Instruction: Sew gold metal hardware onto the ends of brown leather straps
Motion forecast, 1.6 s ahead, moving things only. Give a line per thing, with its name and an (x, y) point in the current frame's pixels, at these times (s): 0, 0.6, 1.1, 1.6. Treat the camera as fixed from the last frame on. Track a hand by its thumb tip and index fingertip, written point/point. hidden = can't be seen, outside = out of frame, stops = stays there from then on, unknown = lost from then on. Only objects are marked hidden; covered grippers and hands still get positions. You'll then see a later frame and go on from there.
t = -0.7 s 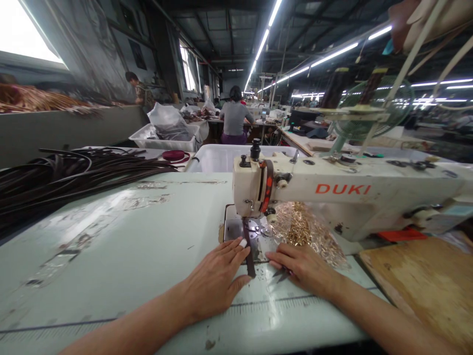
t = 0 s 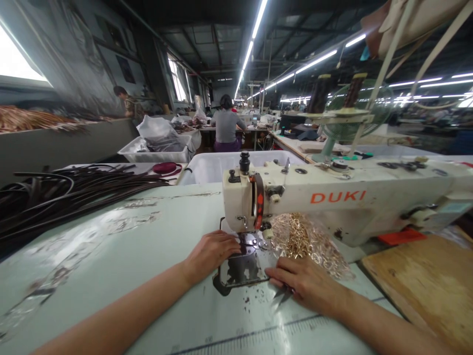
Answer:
brown leather strap with gold clasp: (242, 243) (241, 240) (240, 241) (201, 234)
left hand: (241, 250)/(244, 251) (240, 244)/(243, 235) (238, 245)/(239, 240) (224, 258)/(238, 240)

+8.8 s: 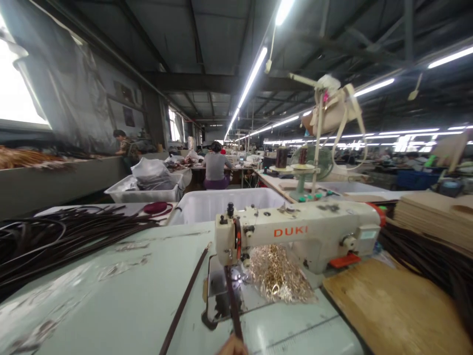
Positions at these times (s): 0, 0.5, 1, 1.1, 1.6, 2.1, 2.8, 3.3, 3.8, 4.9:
brown leather strap with gold clasp: hidden hidden (244, 354) outside (243, 353) (241, 348) (239, 338) (239, 337) (238, 341) (235, 322)
metal thread snips: hidden hidden hidden outside (282, 324) hidden hidden hidden hidden (303, 244)

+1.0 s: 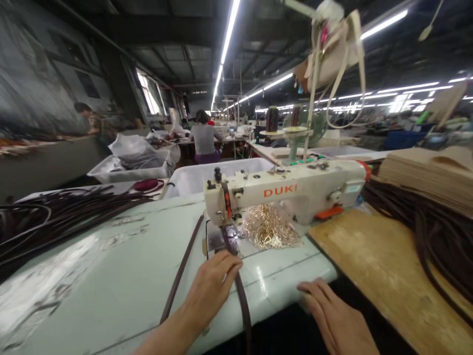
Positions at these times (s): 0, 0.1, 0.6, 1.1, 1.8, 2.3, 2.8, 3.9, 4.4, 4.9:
brown leather strap with gold clasp: (240, 288) (239, 297) (239, 287) (238, 284) (236, 278) (236, 278) (236, 280) (232, 268) (231, 263) (234, 273)
metal thread snips: hidden (277, 286) (272, 265) hidden hidden hidden hidden (292, 200) (308, 200) (323, 200)
left hand: (236, 269)/(242, 272) (237, 270)/(243, 272) (223, 251)/(222, 257) (220, 237)/(220, 237) (218, 238)/(219, 238) (218, 237)/(218, 238) (221, 237)/(221, 237) (222, 241)/(227, 243) (221, 237)/(225, 238) (219, 238)/(224, 239)

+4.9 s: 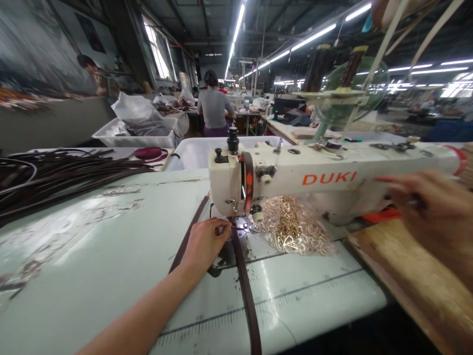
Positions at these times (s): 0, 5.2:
brown leather strap with gold clasp: (244, 278) (228, 349)
left hand: (227, 226)/(232, 227) (193, 266)/(197, 257)

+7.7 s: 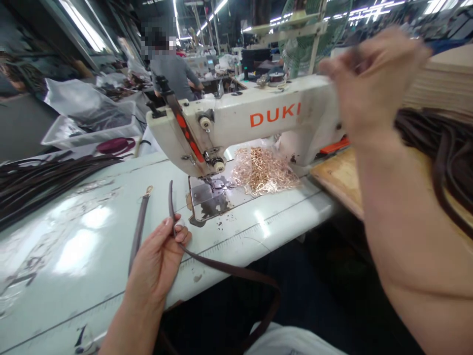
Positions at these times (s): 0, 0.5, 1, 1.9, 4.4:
brown leather strap with gold clasp: (218, 266) (220, 266) (220, 266) (210, 267) (184, 236)
left hand: (174, 222)/(179, 217) (175, 221)/(179, 216) (176, 221)/(180, 215) (171, 223)/(175, 219) (182, 218)/(187, 223)

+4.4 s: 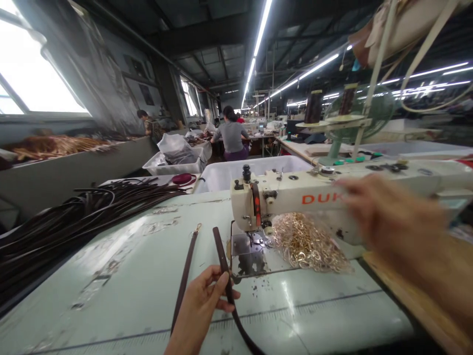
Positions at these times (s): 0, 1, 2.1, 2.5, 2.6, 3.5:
brown leather strap with gold clasp: (230, 294) (211, 300) (217, 333) (219, 331) (220, 329) (246, 335)
metal thread snips: hidden (236, 259) (242, 278) (241, 276) (242, 275) (282, 320)
left hand: (233, 274)/(232, 279) (214, 318)/(208, 338) outside outside outside (244, 350)/(255, 336)
right hand: (320, 220)/(312, 218) (222, 267)/(225, 275) (217, 296)/(238, 300) (219, 297)/(237, 300) (219, 295)/(235, 299) (260, 323)/(269, 336)

